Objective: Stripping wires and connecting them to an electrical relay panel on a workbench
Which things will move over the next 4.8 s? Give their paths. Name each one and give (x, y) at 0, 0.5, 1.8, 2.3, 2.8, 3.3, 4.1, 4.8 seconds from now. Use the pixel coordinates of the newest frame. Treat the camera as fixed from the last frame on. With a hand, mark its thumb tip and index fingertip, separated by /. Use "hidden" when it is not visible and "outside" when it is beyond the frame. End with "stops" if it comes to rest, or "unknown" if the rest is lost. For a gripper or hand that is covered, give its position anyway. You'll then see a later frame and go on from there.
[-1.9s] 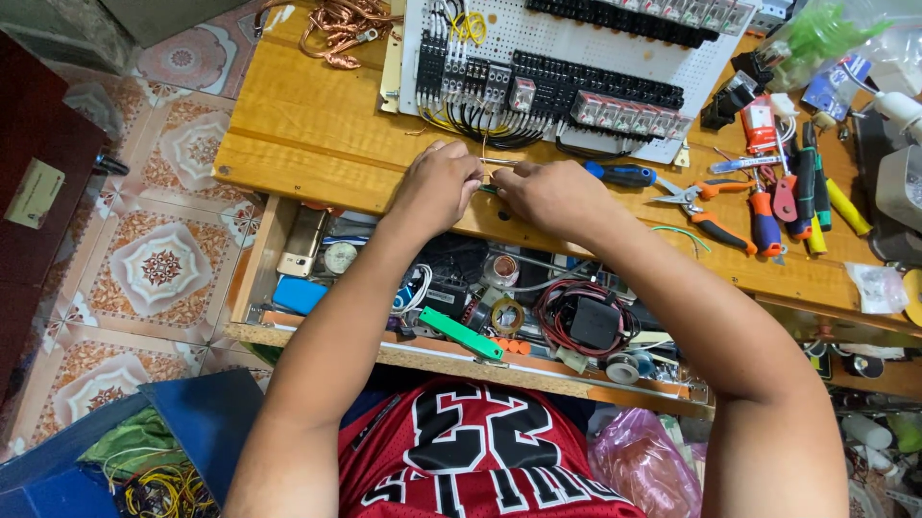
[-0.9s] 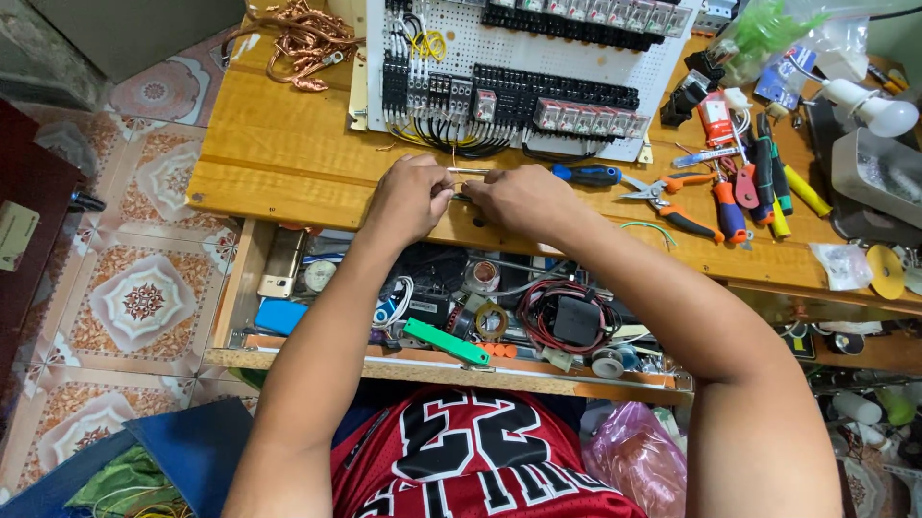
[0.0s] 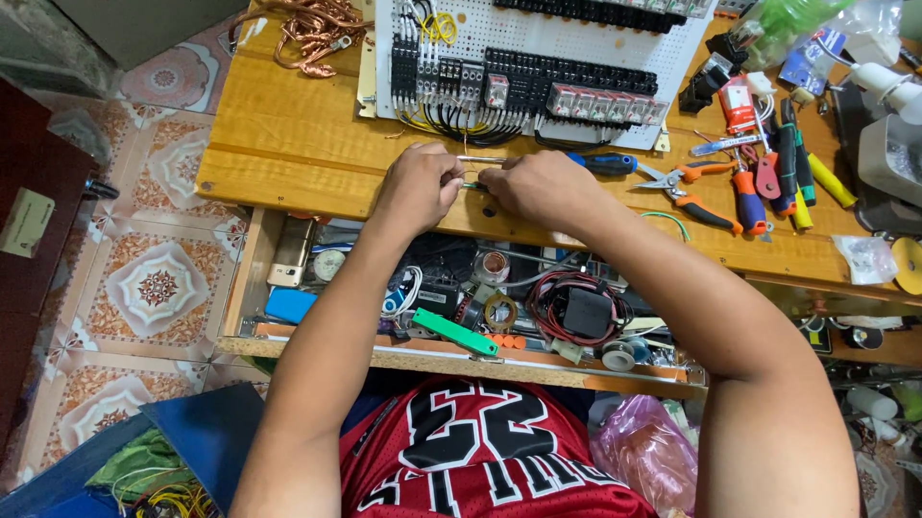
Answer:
thin green wire with copper core: (473, 186) (471, 185) (472, 186) (479, 185) (548, 139) (561, 164) (543, 180) (542, 166)
silver utility knife: (487, 193) (484, 191) (483, 191) (483, 243) (483, 293) (503, 321) stops
left hand: (456, 182)/(454, 181) (457, 184)/(453, 184) (456, 185)/(455, 184) (456, 180)/(454, 179) (484, 168)/(487, 162) (504, 182)/(508, 189) (514, 180)/(517, 185) (509, 178)/(510, 188)
right hand: (496, 194)/(499, 187) (491, 195)/(492, 186) (493, 196)/(496, 189) (501, 199)/(497, 189) (472, 315)/(469, 290) (501, 210)/(502, 230) (527, 243)/(538, 259) (526, 237)/(536, 256)

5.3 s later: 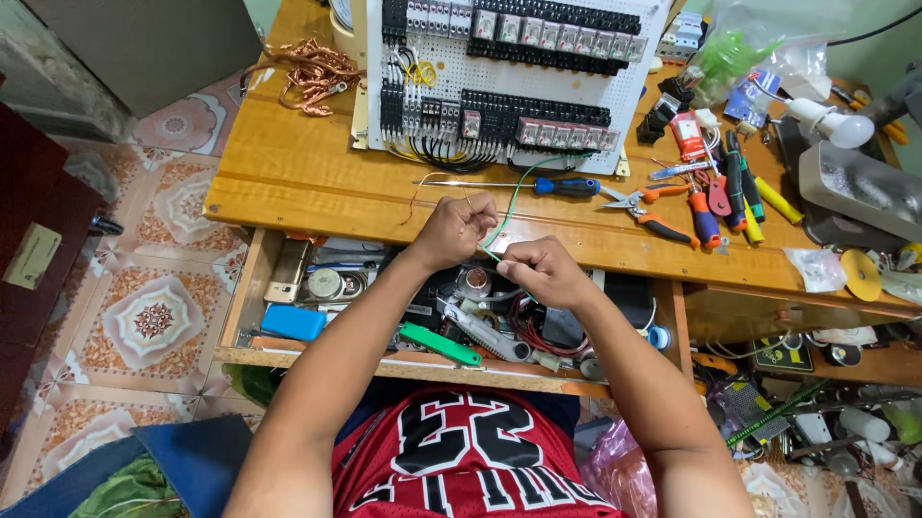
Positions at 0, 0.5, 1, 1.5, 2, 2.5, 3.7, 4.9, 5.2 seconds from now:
thin green wire with copper core: (513, 199) (512, 191) (510, 186) (494, 181) (479, 184) hidden (496, 170) (504, 173) (531, 175)
short green insulation piece: hidden hidden hidden (624, 201) (508, 167) (187, 110) hidden hidden hidden
left hand: (496, 216)/(494, 229) (498, 228)/(495, 229) (511, 239)/(504, 246) (486, 209)/(481, 220) (469, 195)/(473, 196) (425, 201)/(419, 200) (478, 208)/(484, 210) (506, 203)/(494, 217) (493, 227)/(494, 184)
right hand: (499, 267)/(514, 283) (510, 227)/(513, 239) (535, 205)/(534, 223) (634, 176)/(634, 194) (517, 180)/(512, 194) (208, 118)/(233, 129) (479, 211)/(476, 189) (503, 190)/(507, 195) (576, 164)/(571, 172)

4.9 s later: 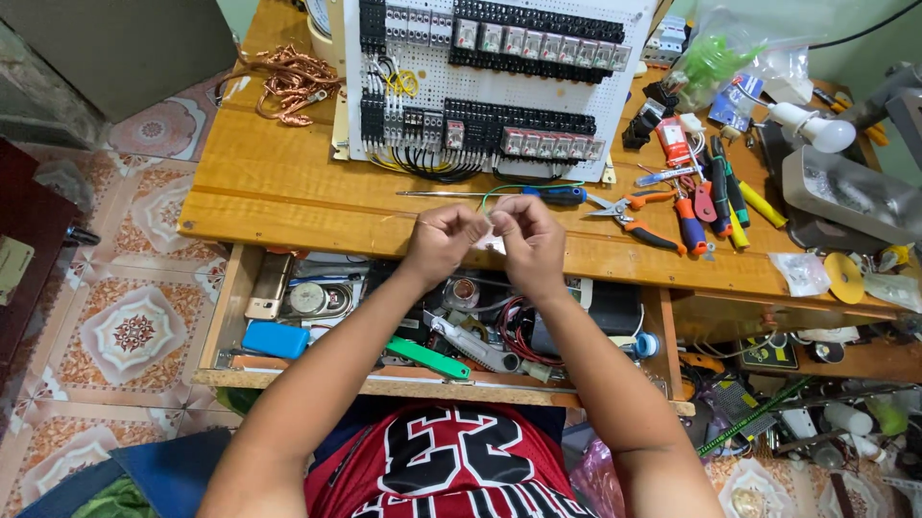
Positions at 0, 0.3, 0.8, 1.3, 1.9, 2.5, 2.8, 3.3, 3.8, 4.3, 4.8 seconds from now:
thin green wire with copper core: (494, 191) (522, 194) (541, 193) (541, 190) (549, 188) (503, 196) (500, 191) (498, 190) (489, 190) (491, 193) (473, 191)
left hand: (496, 220)/(484, 235) (484, 251)/(484, 205) (416, 190)/(432, 168) (467, 270)/(471, 209) (475, 254)/(474, 248) (439, 190)/(442, 190) (434, 184)/(439, 187) (450, 196)/(457, 183) (485, 237)/(476, 246) (492, 222)/(467, 242) (436, 177)/(426, 201)
right hand: (494, 209)/(497, 214) (566, 183)/(561, 191) (601, 178)/(594, 186) (606, 176)/(600, 182) (614, 171)/(610, 178) (534, 224)/(540, 224) (509, 235)/(514, 233) (517, 215)/(518, 210) (493, 239)/(494, 248) (486, 234)/(487, 247) (526, 231)/(524, 253)

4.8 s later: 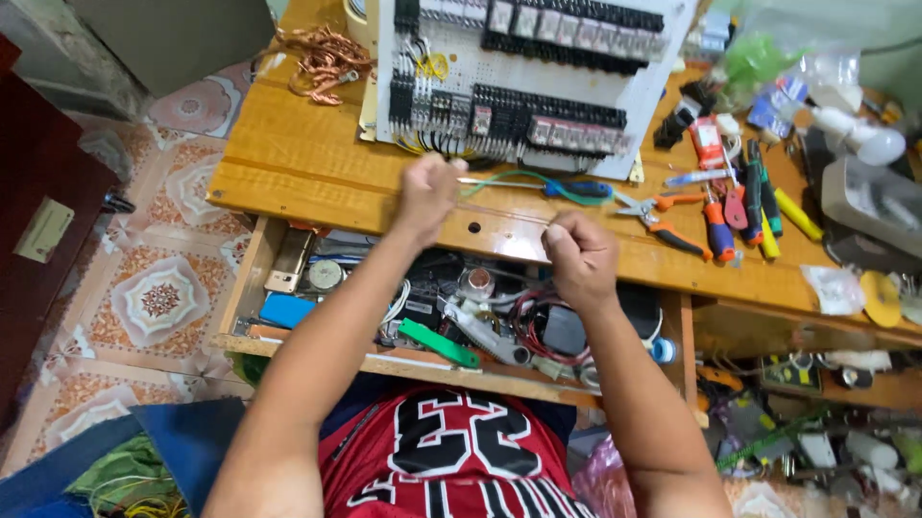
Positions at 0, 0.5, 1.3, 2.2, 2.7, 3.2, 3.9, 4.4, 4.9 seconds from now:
thin green wire with copper core: (497, 178) (500, 173) (496, 163) (475, 187) (517, 181) (521, 213) stops
left hand: (461, 161)/(449, 186) (472, 181)/(466, 177) (457, 176)/(445, 177) (454, 165)/(448, 169) (443, 162)/(441, 173) (444, 194)/(436, 199) stops
right hand: (548, 222)/(545, 244) (495, 203)/(496, 196) (187, 112)/(191, 102) (488, 201)/(485, 201) (641, 202)/(637, 197) (616, 229)/(620, 228) (621, 244)/(615, 240) (577, 269)/(567, 252) (490, 347)/(492, 319)

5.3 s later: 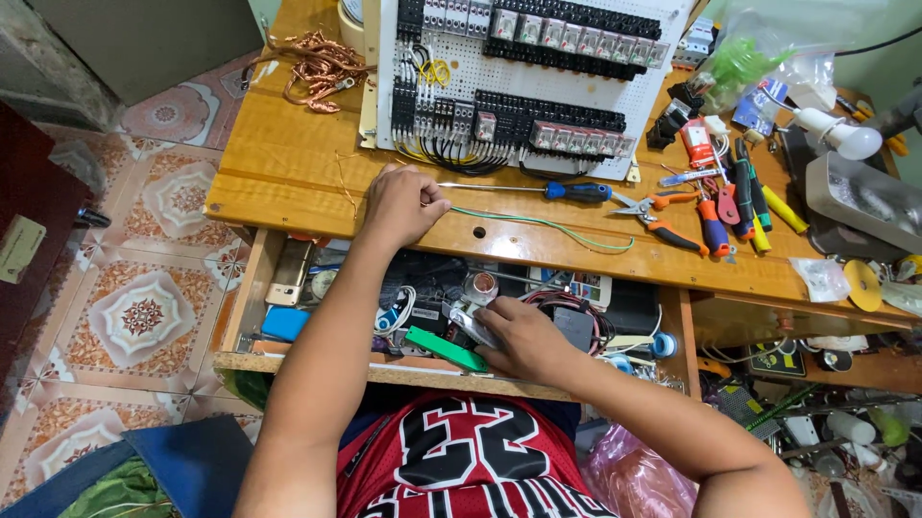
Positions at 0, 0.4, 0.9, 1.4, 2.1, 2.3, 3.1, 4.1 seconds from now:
thin green wire with copper core: (523, 219) (522, 218) (480, 215) (463, 212) (456, 208) (456, 207) (454, 208) (448, 211)
silver utility knife: (475, 327) (490, 315) (522, 230) (483, 214) (475, 224) (474, 224) (474, 219) hidden
right hand: (481, 351)/(479, 319) (515, 330)/(477, 298) (530, 228)/(507, 203) (485, 223)/(468, 202) (481, 233)/(467, 218) (480, 233)/(469, 218) (478, 223)/(468, 208) (468, 227)/(457, 216)

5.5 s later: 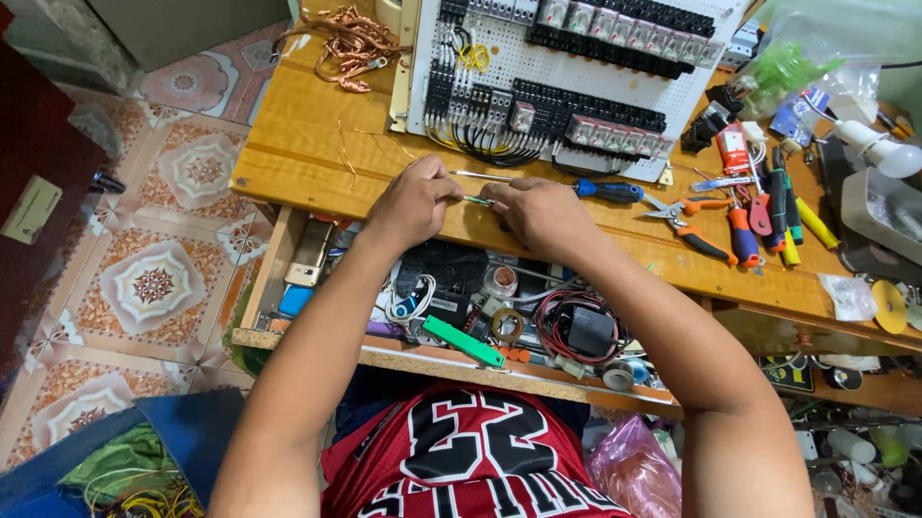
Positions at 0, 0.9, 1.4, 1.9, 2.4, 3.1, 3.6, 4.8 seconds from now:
silver utility knife: (497, 206) (486, 205) (526, 205) (527, 205) (487, 203) (528, 204) (529, 206) (536, 209)

